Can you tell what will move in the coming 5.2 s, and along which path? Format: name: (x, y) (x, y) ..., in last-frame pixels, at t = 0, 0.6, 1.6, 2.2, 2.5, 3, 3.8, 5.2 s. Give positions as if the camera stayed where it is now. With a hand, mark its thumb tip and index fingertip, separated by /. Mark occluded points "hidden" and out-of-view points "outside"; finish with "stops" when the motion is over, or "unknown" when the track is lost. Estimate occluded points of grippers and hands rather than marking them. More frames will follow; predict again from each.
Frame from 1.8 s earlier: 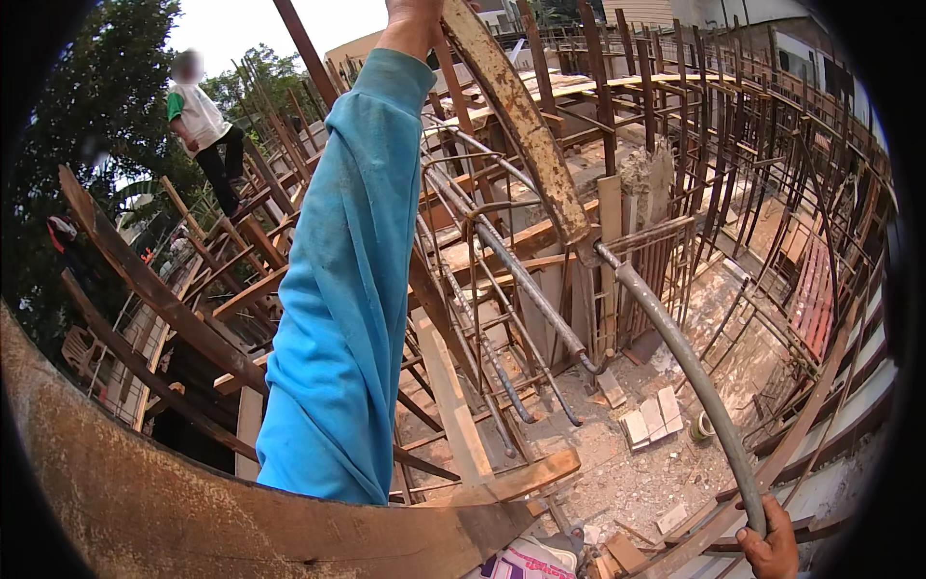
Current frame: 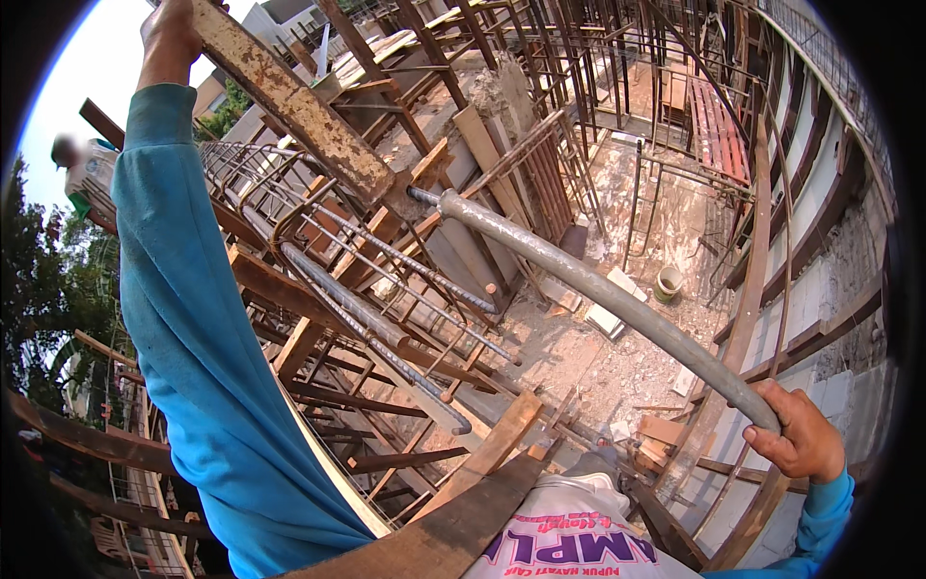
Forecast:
rusty yellow rebar bending bar: (289, 98) (305, 92) (296, 98) (317, 84) (316, 104) (311, 110) (308, 101) (278, 98)
left hand: outside/(200, 3) outside outside outside outside outside outside (313, 81)/(346, 98)
right hand: (748, 440)/(747, 403) (746, 446)/(746, 405) (738, 438)/(738, 398) (746, 439)/(743, 400) (745, 439)/(743, 397) (742, 460)/(742, 421) (743, 449)/(745, 408) (759, 428)/(758, 388)

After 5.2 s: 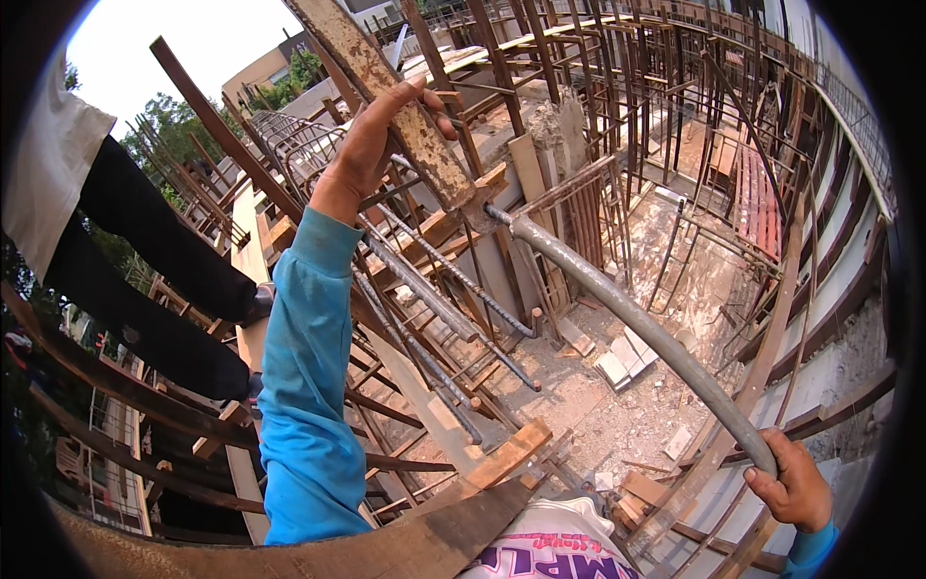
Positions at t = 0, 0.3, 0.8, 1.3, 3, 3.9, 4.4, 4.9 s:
long grey metal pipe: (654, 336) (658, 330) (648, 338) (652, 339) (639, 346) (701, 377) (681, 369) (615, 353)
rusty yellow rebar bending bar: (379, 84) (377, 87) (352, 114) stops
left hand: (415, 78)/(440, 102) (424, 107)/(438, 128) (118, 465)/(122, 403) (171, 569)/(132, 520) (356, 240)/(378, 268) unknown
right hand: (751, 482)/(756, 446) (754, 474)/(753, 450) (730, 469)/(737, 456) (710, 458)/(715, 446) (717, 464)/(721, 449) (730, 435)/(724, 416) (724, 440)/(718, 407) (721, 438)/(714, 412)

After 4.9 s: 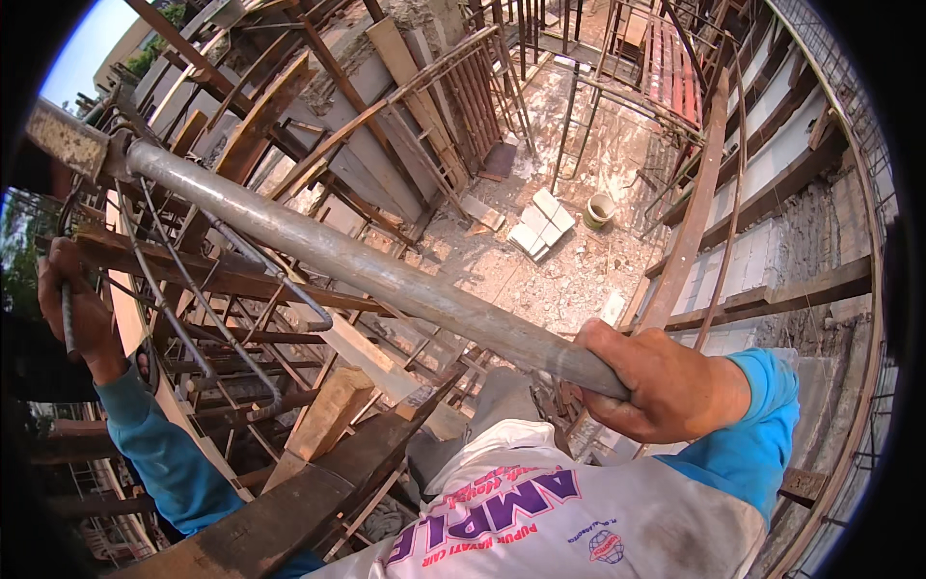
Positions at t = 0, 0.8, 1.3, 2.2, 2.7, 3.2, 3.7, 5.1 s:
long grey metal pipe: (376, 275) (407, 162) (383, 187) (428, 262) (424, 253) (422, 235) (420, 238) (416, 202)
left hand: (59, 257)/(67, 243) (67, 233)/(69, 222) (64, 224)/(68, 214) (53, 266)/(72, 264) (65, 285)/(77, 280) (69, 264)/(98, 271) (66, 256)/(94, 266) (67, 250)/(93, 258)
right hand: (596, 403)/(580, 360) (602, 355)/(608, 313) (524, 356)/(529, 322) (611, 454)/(619, 432) (581, 466)/(584, 463) (553, 400)/(561, 406) (531, 364)/(535, 367) (545, 365)/(547, 364)

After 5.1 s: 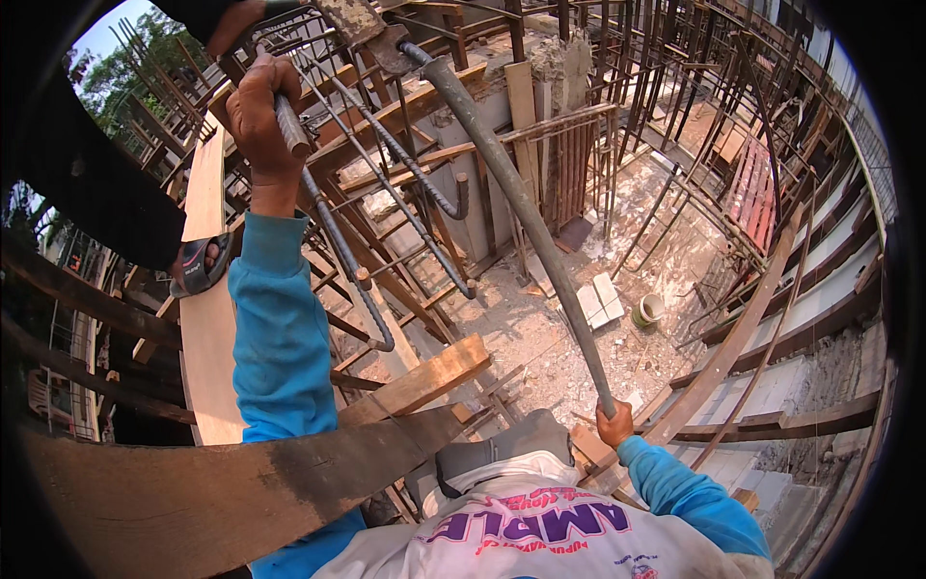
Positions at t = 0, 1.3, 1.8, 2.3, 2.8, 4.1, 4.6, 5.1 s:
long grey metal pipe: (535, 232) (457, 176) (456, 228) (437, 220) (410, 153) (553, 272) (552, 254) (595, 282)
left hand: (262, 71)/(277, 102) (259, 61)/(276, 73) (212, 52)/(230, 81) unknown
right hand: (596, 411)/(598, 411) (467, 309)/(468, 307) (483, 338)/(491, 338) (491, 340)/(493, 340) (463, 296)/(466, 296) (558, 417)/(557, 426) (566, 417)/(566, 425) (585, 422)/(587, 430)

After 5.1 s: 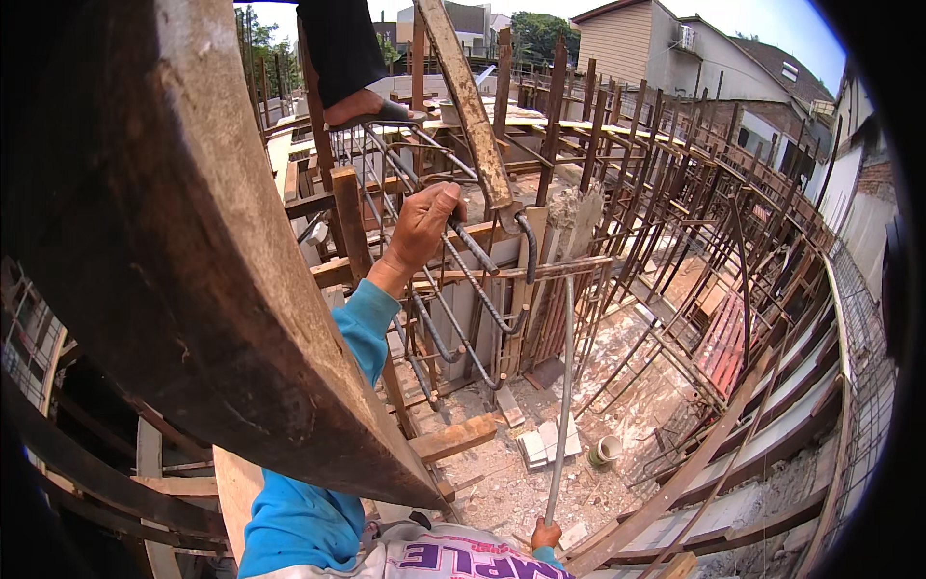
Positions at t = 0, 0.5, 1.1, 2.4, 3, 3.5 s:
long grey metal pipe: (566, 405) (541, 451) (534, 496) (551, 458) (665, 326) (691, 302)
rusty yellow rebar bending bar: (460, 87) (460, 87) (460, 87) (460, 87) (416, 83) (422, 86)
left hand: (455, 188)/(459, 216) (413, 258)/(440, 255) (570, 471)/(621, 448) (388, 232)/(387, 217) (438, 211)/(443, 197) (444, 216)/(441, 200)
right hand: (540, 518)/(541, 525) (523, 527)/(528, 533) (516, 546)/(521, 553) (515, 545)/(521, 552) (582, 471)/(578, 479) (601, 459)/(596, 469)

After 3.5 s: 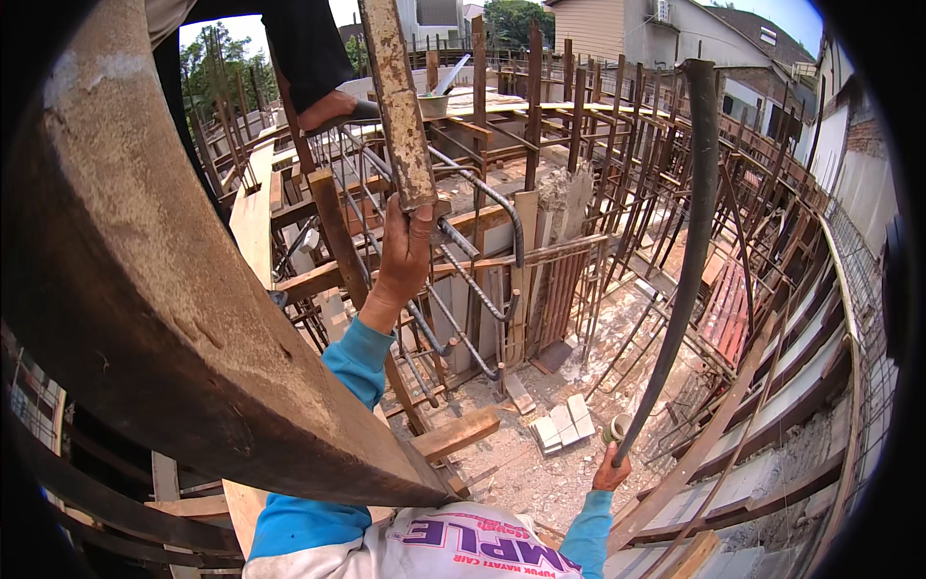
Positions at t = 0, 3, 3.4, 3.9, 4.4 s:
long grey metal pipe: (693, 275) (662, 394) (672, 373) (651, 396) (631, 382)
right hand: (615, 443)/(610, 453) (785, 493)/(781, 510) (783, 474)/(778, 490) (778, 496)/(770, 512) (775, 497)/(777, 501)

